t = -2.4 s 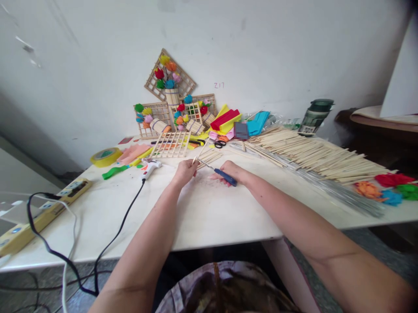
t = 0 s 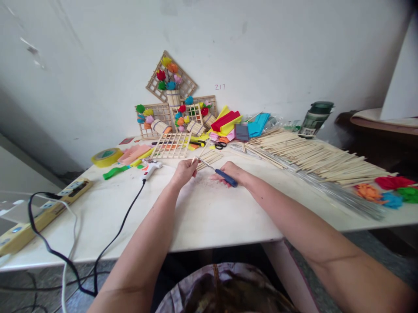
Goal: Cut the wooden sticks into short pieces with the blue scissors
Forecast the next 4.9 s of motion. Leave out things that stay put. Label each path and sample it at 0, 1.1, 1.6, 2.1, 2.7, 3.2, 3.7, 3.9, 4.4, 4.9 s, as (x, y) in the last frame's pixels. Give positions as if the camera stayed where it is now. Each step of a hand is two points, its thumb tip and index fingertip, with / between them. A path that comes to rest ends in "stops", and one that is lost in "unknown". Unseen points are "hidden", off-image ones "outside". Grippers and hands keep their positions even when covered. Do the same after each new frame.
blue-handled scissors: (219, 173) (237, 164) (237, 162) (239, 163) (240, 162) stops
thin wooden stick: (199, 158) (202, 157) (203, 156) (204, 153) (204, 154) (210, 155) (208, 165) (209, 169) (209, 171) (207, 174)
left hand: (200, 160)/(201, 167) (202, 162)/(204, 164) (203, 161)/(206, 164) (203, 161)/(206, 160) (203, 161)/(206, 162) (207, 164)/(208, 168) (212, 168)/(205, 179) (213, 171)/(205, 181) (208, 168)/(203, 175) (205, 170)/(200, 174)
right hand: (207, 178)/(219, 180) (228, 170)/(238, 171) (232, 167)/(243, 165) (237, 167)/(246, 160) (242, 163)/(246, 158) (222, 157)/(220, 149) (213, 166)/(212, 165) (214, 170)/(214, 171) (212, 174)/(213, 175) (210, 179)/(213, 183)

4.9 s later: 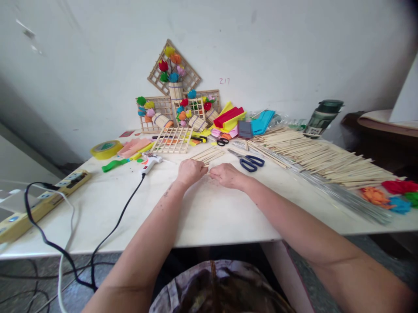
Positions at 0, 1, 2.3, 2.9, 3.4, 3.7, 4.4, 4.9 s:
thin wooden stick: (208, 170) (206, 177) (219, 156) (218, 159) (215, 159) (210, 153) (205, 152) (198, 149)
left hand: (206, 166)/(201, 170) (205, 173)/(199, 180) (208, 158)/(209, 173) (214, 161)/(217, 170) (217, 164)/(219, 169) (214, 160)/(215, 164) (212, 160)/(211, 162) (204, 157)/(206, 160)
right hand: (211, 175)/(214, 180) (210, 183)/(213, 189) (225, 149)/(225, 153) (218, 153)/(216, 158) (214, 153)/(216, 161) (207, 153)/(209, 158) (208, 155)/(203, 158) (208, 170)/(202, 168)

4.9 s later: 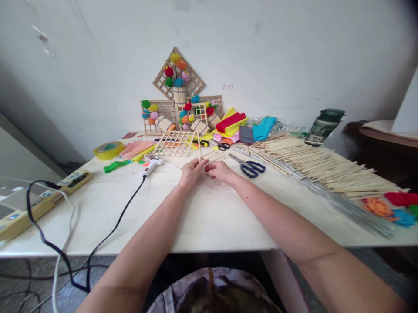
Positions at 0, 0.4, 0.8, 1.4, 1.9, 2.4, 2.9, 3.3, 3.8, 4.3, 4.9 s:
blue-handled scissors: (247, 166) (247, 166) (247, 166) (247, 166) (247, 166) (247, 166) (247, 166) (247, 166) (245, 165) (245, 163) (236, 154)
right hand: (209, 174)/(203, 172) (200, 173)/(203, 176) (201, 173)/(202, 177) (199, 174)/(200, 178) (198, 174)/(200, 177) (200, 173)/(202, 177) (201, 172)/(200, 176) (201, 174)/(203, 177) (250, 169)/(249, 165) (245, 167)/(244, 156) (232, 156)/(234, 158)

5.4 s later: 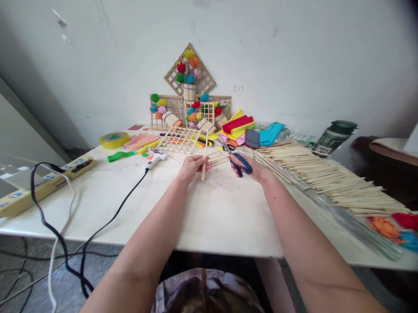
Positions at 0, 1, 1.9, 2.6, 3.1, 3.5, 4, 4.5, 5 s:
blue-handled scissors: (236, 158) (232, 168) (229, 169) (231, 172) (231, 170) (227, 172) (225, 170) stops
thin wooden stick: (205, 156) (210, 158) (210, 160) (212, 161) (210, 159) (208, 158) stops
left hand: (209, 158)/(210, 159) (213, 162)/(213, 165) (214, 163)/(213, 166) (213, 163)/(212, 171) (212, 161)/(208, 171) (209, 161)/(205, 171) (207, 157)/(203, 165) stops
right hand: (231, 158)/(229, 161) (226, 174)/(226, 172) (226, 174)/(224, 172) (226, 181)/(223, 171) (226, 179)/(223, 172) (224, 180)/(223, 176) (218, 177)/(218, 173) (215, 174)/(222, 171) (215, 169)/(223, 177)

